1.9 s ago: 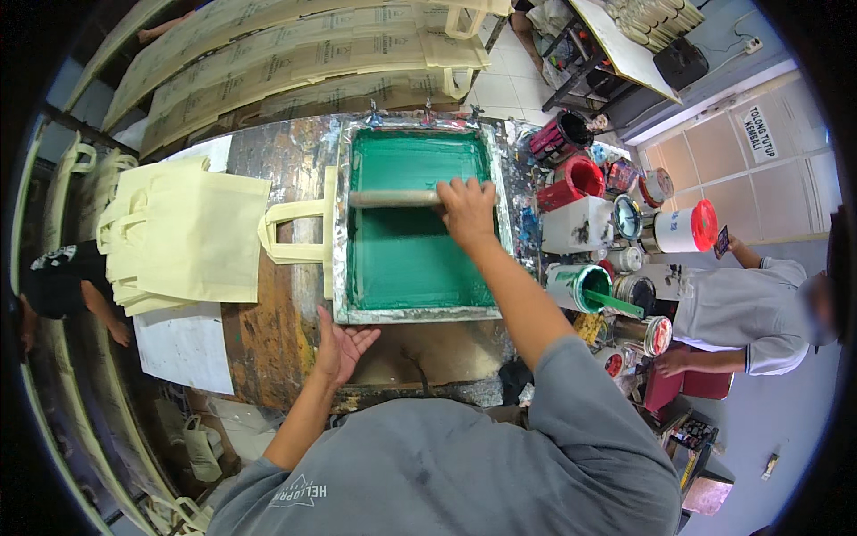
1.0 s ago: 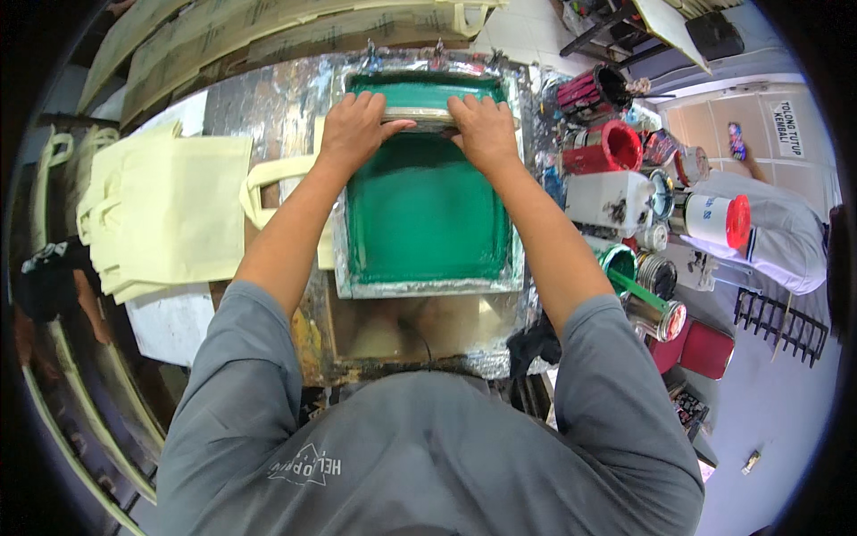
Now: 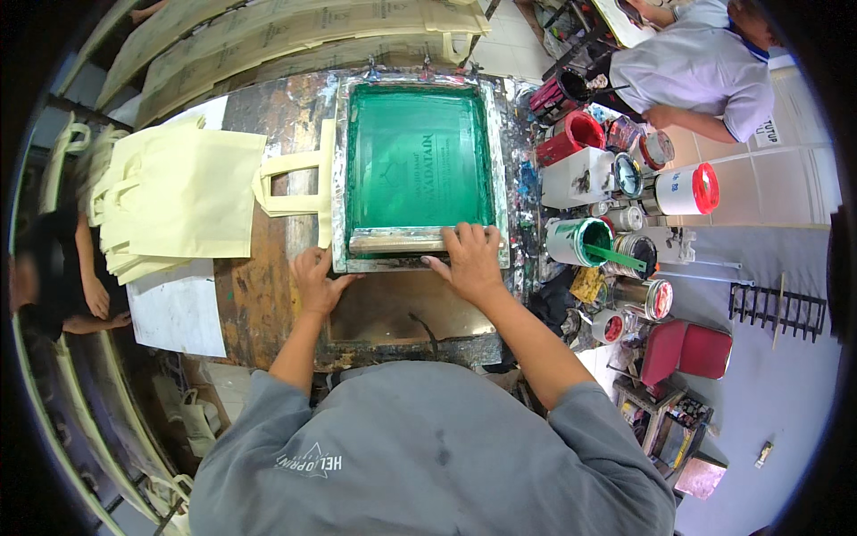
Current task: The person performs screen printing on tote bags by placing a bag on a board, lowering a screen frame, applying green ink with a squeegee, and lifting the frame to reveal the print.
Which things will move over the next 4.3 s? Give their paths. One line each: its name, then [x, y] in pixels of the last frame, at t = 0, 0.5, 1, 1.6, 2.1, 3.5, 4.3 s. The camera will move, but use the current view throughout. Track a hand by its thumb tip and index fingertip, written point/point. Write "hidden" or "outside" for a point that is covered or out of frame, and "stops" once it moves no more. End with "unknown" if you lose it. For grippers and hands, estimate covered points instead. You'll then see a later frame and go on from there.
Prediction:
wooden squeegee: [420, 240] [422, 64] [435, 46] [442, 30] [425, 104] [412, 101] [414, 233]
screen printing frame with green ink: [420, 169] [422, 106] [439, 91] [448, 79] [422, 126] [413, 161] [413, 161]
cream tote bag: [325, 185] [325, 185] [401, 175] [178, 208] stops
cream tote bag: hidden [410, 250] [410, 250] [419, 181] [327, 182] stops
left hand: [357, 275]/[334, 246] [335, 218]/[304, 213] [309, 159]/[301, 160] [398, 253]/[376, 204] [288, 211]/[334, 165] [406, 110]/[378, 99] [411, 235]/[382, 225]
right hand: [432, 261]/[447, 234] [444, 70]/[495, 72] [447, 51]/[495, 59] [450, 26]/[500, 39] [441, 129]/[479, 104] [442, 124]/[439, 101] [450, 237]/[448, 219]

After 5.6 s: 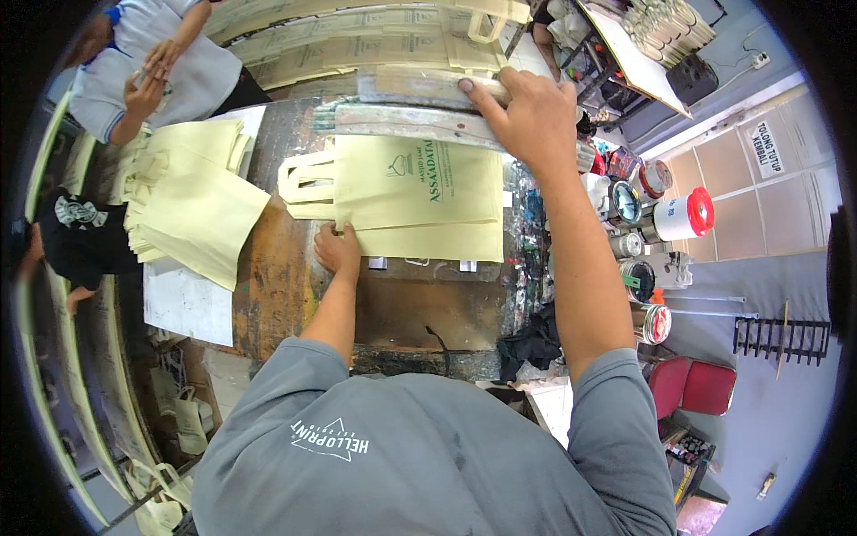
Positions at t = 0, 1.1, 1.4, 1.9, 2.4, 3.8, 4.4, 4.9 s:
wooden squeegee: [449, 88] [441, 73] [450, 67] [436, 196] [428, 179] [425, 247] [433, 258] [443, 89]
screen printing frame with green ink: [445, 125] [428, 118] [434, 111] [430, 178] [432, 189] [429, 184] [433, 187] [444, 125]
cream tote bag: [416, 181] [233, 194] [233, 194] [233, 194] [233, 194] hidden hidden hidden
cream tote bag: [428, 244] [420, 199] [424, 202] [346, 191] stops
left hand: [349, 221]/[331, 224] [429, 285]/[414, 247] [472, 306]/[467, 254] [307, 242]/[360, 240] [325, 258]/[368, 264] [425, 249]/[396, 236] [378, 288]/[346, 247] [358, 224]/[317, 219]
right hand: [461, 87]/[508, 100] [470, 73]/[514, 82] [464, 53]/[511, 79] [469, 218]/[477, 183] [453, 189]/[451, 169] [453, 255]/[450, 233] [438, 274]/[459, 253] [452, 92]/[498, 94]

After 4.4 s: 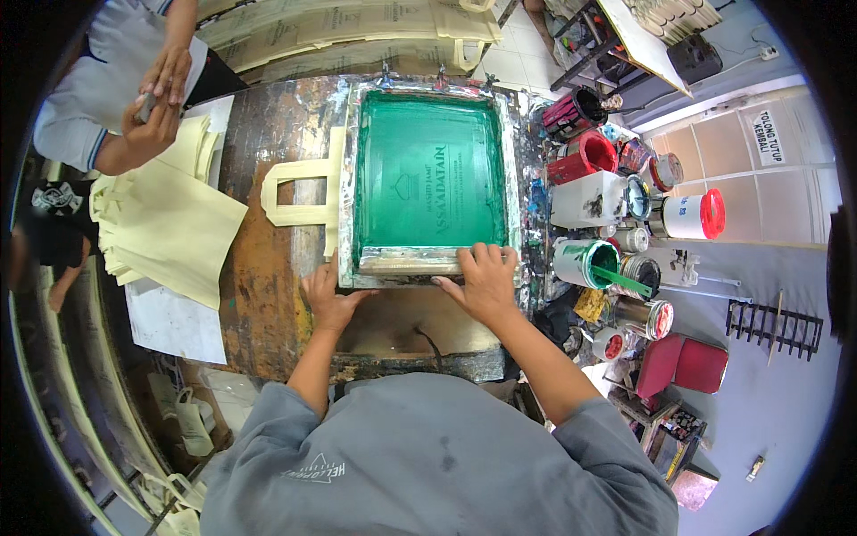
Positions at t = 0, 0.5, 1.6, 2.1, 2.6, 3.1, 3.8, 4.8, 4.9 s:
wooden squeegee: [434, 261] [454, 81] [444, 46] [442, 38] [440, 174] [426, 242] [421, 111] [427, 248] [426, 253]
screen printing frame with green ink: [431, 181] [452, 121] [425, 87] [426, 84] [439, 171] [427, 179] stops
cream tote bag: [335, 192] [335, 192] [251, 232] [199, 259] [199, 259] [199, 259] hidden hidden hidden
cream tote bag: hidden [457, 286] [457, 286] [412, 194] [333, 191] stops
left hand: [375, 292]/[336, 250] [348, 224]/[302, 220] [162, 274]/[163, 277] [454, 298]/[439, 245] [266, 241]/[332, 205] [316, 267]/[359, 265] [418, 120]/[393, 89] [387, 273]/[349, 226] [375, 286]/[335, 241]
right hand: [440, 280]/[462, 256] [468, 87]/[521, 88] [481, 49]/[529, 67] [479, 43]/[530, 55] [466, 187]/[489, 154] [451, 250]/[454, 230] [448, 129]/[448, 105] [448, 256]/[446, 236] [448, 268]/[444, 249]

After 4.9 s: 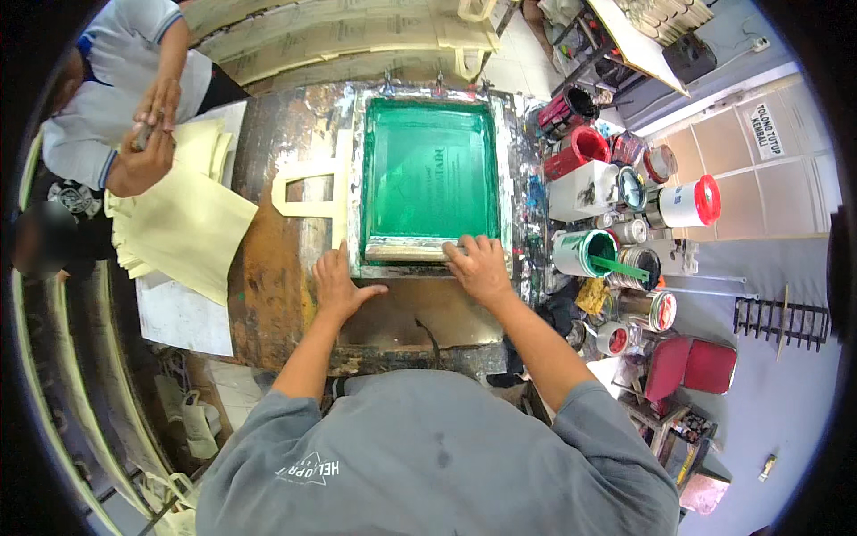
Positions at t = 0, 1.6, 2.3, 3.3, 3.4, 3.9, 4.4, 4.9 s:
wooden squeegee: [430, 249] [447, 71] [430, 46] [437, 237] [435, 242] [429, 122] [432, 149] [426, 226]
screen printing frame with green ink: [430, 180] [434, 103] [427, 92] [430, 177] stops
cream tote bag: [341, 192] [379, 205] [114, 352] [114, 352] [114, 352] [114, 352] hidden hidden
left hand: [381, 282]/[343, 238] [281, 188]/[271, 192] [368, 253]/[334, 220] [322, 255]/[358, 257] [325, 258]/[363, 262] [361, 251]/[375, 288] [420, 155]/[394, 147] [417, 243]/[392, 217]
right hand: [451, 264]/[447, 245] [463, 76]/[502, 76] [467, 57]/[511, 63] [456, 254]/[456, 229] [457, 256]/[454, 237] [452, 135]/[448, 109] [454, 163]/[450, 141] [452, 242]/[450, 223]

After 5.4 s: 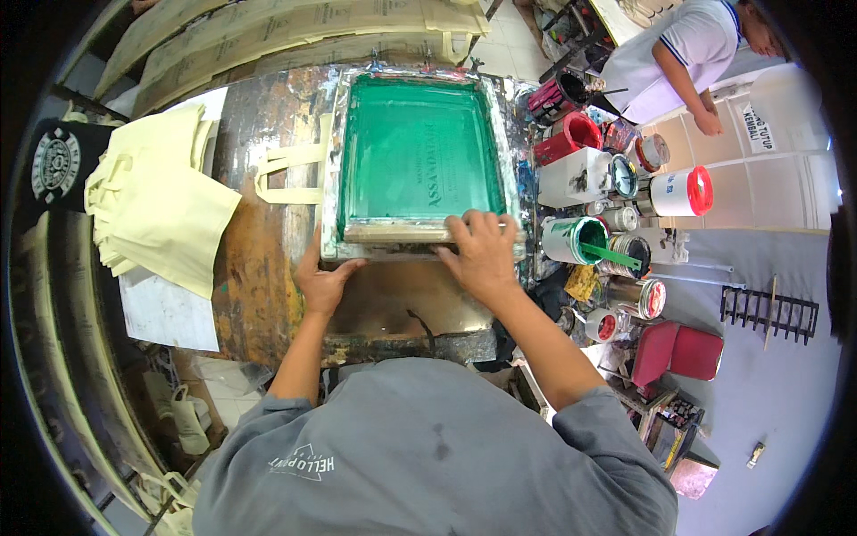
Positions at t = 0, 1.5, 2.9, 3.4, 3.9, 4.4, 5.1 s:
wooden squeegee: [422, 233] [434, 56] [450, 76] [442, 52] [426, 161] [415, 174] [408, 78]
screen printing frame with green ink: [420, 161] [410, 93] [445, 123] [438, 102] [423, 155] [414, 164] [414, 160]
cream tote bag: hidden hidden [365, 187] [405, 179] [321, 175] stops
left hand: [362, 258]/[321, 221] [94, 292]/[88, 291] [446, 205]/[434, 175] [469, 274]/[457, 213] [273, 228]/[338, 216] [307, 247]/[351, 251] [404, 83]/[382, 65]
right hand: [445, 246]/[452, 222] [483, 53]/[515, 44] [454, 75]/[502, 75] [461, 43]/[506, 57] [447, 186]/[460, 145] [435, 189]/[436, 170] [431, 97]/[433, 75]

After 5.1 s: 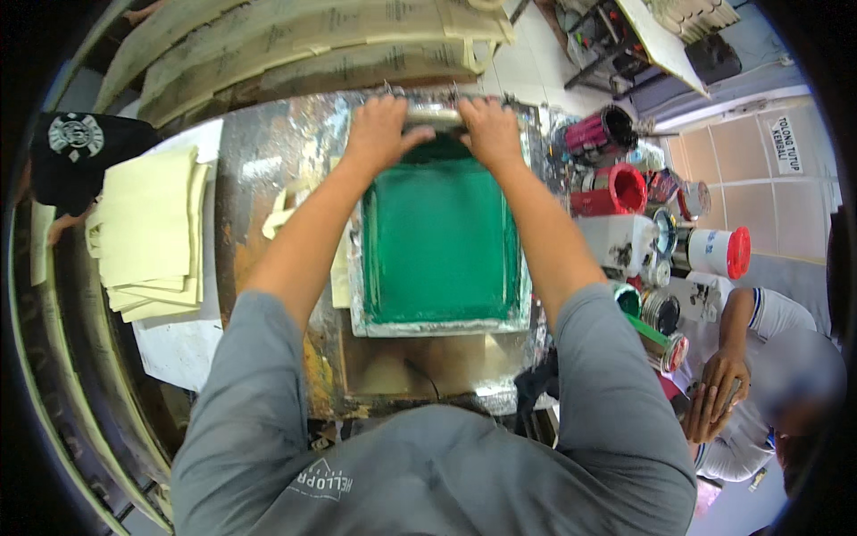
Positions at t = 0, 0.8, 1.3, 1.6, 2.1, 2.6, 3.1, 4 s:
wooden squeegee: [434, 115] [439, 281] [447, 317] [462, 254] [494, 105] [496, 124] [476, 132] [512, 134]
screen printing frame with green ink: [439, 225] [439, 225] [448, 231] [462, 226] [485, 152] [484, 161] [455, 168] [448, 160]
cream tote bag: [339, 234] [339, 234] [339, 234] [339, 234] [339, 234] [431, 208] [246, 230] [59, 161]
left hand: [429, 124]/[403, 100] [429, 299]/[402, 275] [379, 331]/[349, 300] [354, 283]/[312, 243] [371, 260]/[322, 263] [368, 246]/[345, 230] [147, 217]/[141, 191] [204, 213]/[178, 200]
right hand: [459, 135]/[463, 111] [468, 297]/[467, 277] [467, 332]/[466, 314] [468, 271]/[517, 247] [501, 104]/[565, 108] [493, 125]/[553, 120] [508, 133]/[567, 140] [570, 143]/[596, 132]

